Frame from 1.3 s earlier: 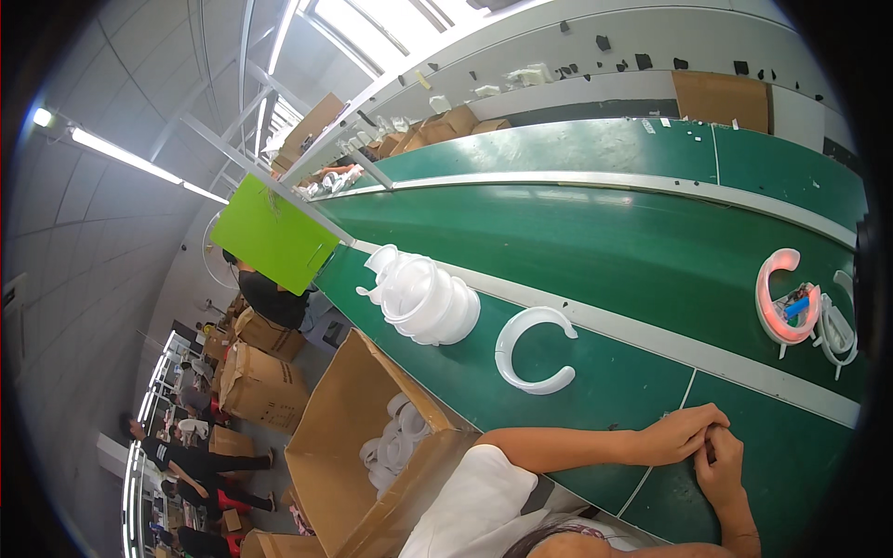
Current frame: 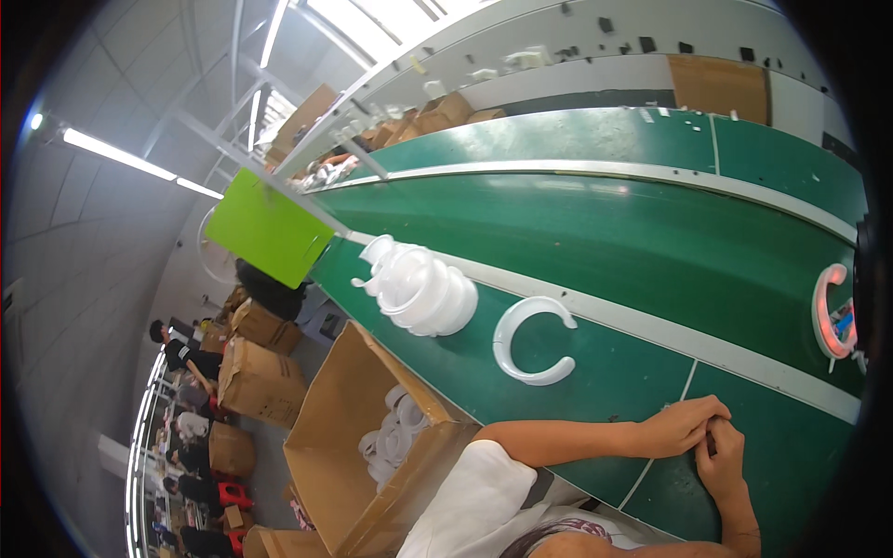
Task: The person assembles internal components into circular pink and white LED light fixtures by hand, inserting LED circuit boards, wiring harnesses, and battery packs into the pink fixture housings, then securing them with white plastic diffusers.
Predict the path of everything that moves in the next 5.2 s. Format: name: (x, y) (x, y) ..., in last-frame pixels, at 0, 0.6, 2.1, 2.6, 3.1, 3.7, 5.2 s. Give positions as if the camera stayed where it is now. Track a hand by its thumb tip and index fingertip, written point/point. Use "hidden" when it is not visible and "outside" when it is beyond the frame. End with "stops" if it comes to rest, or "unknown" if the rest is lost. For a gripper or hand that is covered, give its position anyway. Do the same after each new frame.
white C-shaped plastic diffuser: (533, 340) (533, 340) (533, 340) (533, 340) (533, 340) (533, 340) (661, 389)
small bunch of white diffuser rings: hidden hidden hidden hidden (417, 420) (417, 422) (531, 340)
left hand: (699, 428)/(720, 416) (681, 428)/(710, 413) outside (407, 356)/(390, 335) (414, 473)/(407, 456) (432, 440)/(426, 432) (368, 442)/(359, 435)
right hand: (696, 436)/(700, 429) (678, 442)/(683, 432) (700, 429)/(697, 429) (701, 432)/(697, 432) (729, 431)/(723, 426) (736, 432)/(732, 426) (704, 432)/(695, 402)

